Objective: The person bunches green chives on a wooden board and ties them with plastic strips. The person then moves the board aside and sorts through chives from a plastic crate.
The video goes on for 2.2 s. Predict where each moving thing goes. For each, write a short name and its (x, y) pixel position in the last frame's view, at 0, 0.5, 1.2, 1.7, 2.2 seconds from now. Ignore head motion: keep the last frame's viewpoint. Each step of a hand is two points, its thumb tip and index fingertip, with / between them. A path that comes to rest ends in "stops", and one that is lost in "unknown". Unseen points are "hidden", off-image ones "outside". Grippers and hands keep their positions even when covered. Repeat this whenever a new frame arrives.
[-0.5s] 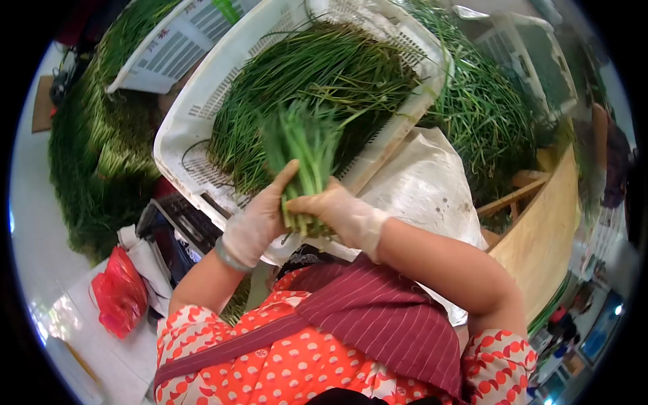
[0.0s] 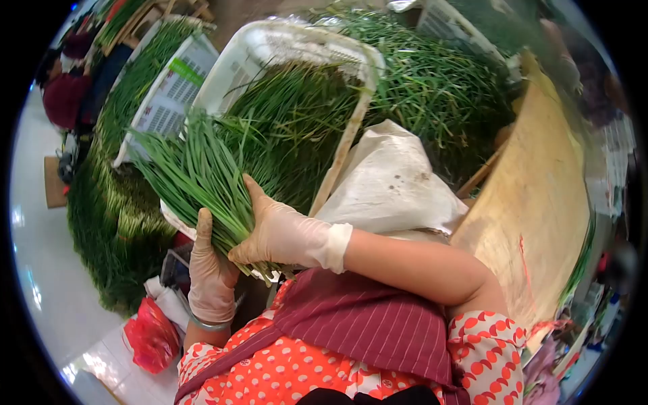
bunch of trimmed green chives: (208, 187) (542, 114) (525, 142) (522, 134) (522, 133)
left hand: (201, 210)/(220, 190) (548, 141)/(538, 136) (356, 102)/(343, 84) (321, 120)/(318, 104) (282, 64)/(288, 65)
right hand: (234, 260)/(254, 182) (512, 165)/(519, 138) (511, 185)/(513, 180) (511, 190)/(513, 188) (513, 191)/(515, 188)

